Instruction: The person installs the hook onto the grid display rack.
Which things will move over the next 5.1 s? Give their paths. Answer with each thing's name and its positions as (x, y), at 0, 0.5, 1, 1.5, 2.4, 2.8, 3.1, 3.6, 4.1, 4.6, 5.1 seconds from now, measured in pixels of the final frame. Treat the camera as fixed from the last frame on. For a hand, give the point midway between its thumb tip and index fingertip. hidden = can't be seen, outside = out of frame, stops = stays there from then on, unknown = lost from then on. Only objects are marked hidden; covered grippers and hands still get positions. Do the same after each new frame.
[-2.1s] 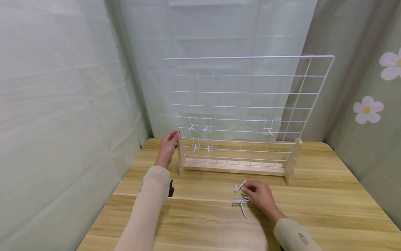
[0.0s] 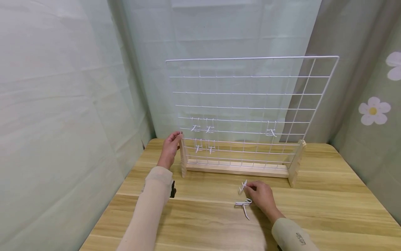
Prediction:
white metal hook: (243, 186) (247, 179) (256, 176) (273, 176) (286, 169) (290, 163) (291, 157) (294, 146) (293, 137) (290, 130) (290, 127)
right hand: (239, 188) (242, 182) (250, 178) (266, 178) (280, 169) (284, 164) (286, 158) (288, 149) (287, 139) (286, 131) (285, 128)

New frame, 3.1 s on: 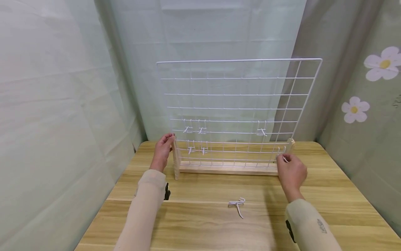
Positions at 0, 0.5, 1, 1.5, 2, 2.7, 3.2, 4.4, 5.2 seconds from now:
white metal hook: (281, 155) (283, 145) (282, 136) (280, 129) (279, 126) (278, 129) stops
right hand: (276, 156) (278, 147) (277, 138) (275, 130) (274, 128) (273, 130) (273, 131) (270, 142) (263, 151)

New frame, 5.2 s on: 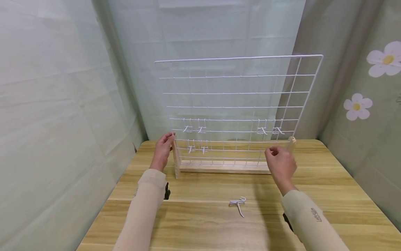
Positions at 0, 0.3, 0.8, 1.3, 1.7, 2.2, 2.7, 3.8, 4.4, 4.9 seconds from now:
right hand: (263, 150) (262, 154) (255, 161) (251, 167) (248, 175) (243, 183) (240, 194) (235, 201) (233, 202) (231, 204)

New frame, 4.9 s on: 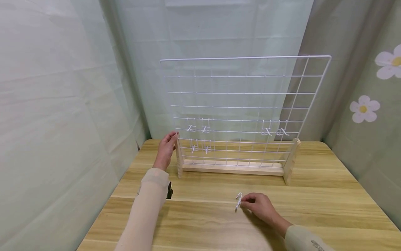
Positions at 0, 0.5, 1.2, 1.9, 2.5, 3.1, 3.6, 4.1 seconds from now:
white metal hook: (239, 202) (239, 201) (239, 199) (239, 193) (241, 184) (247, 171) (260, 162) (272, 153)
right hand: (234, 204) (233, 204) (233, 203) (235, 196) (235, 187) (242, 174) (254, 165) (266, 156)

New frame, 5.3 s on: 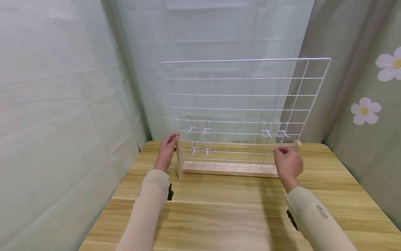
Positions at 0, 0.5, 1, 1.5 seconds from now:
white metal hook: (279, 146) (277, 149) (275, 151) (275, 153)
right hand: (273, 150) (272, 151) (270, 154) (271, 161)

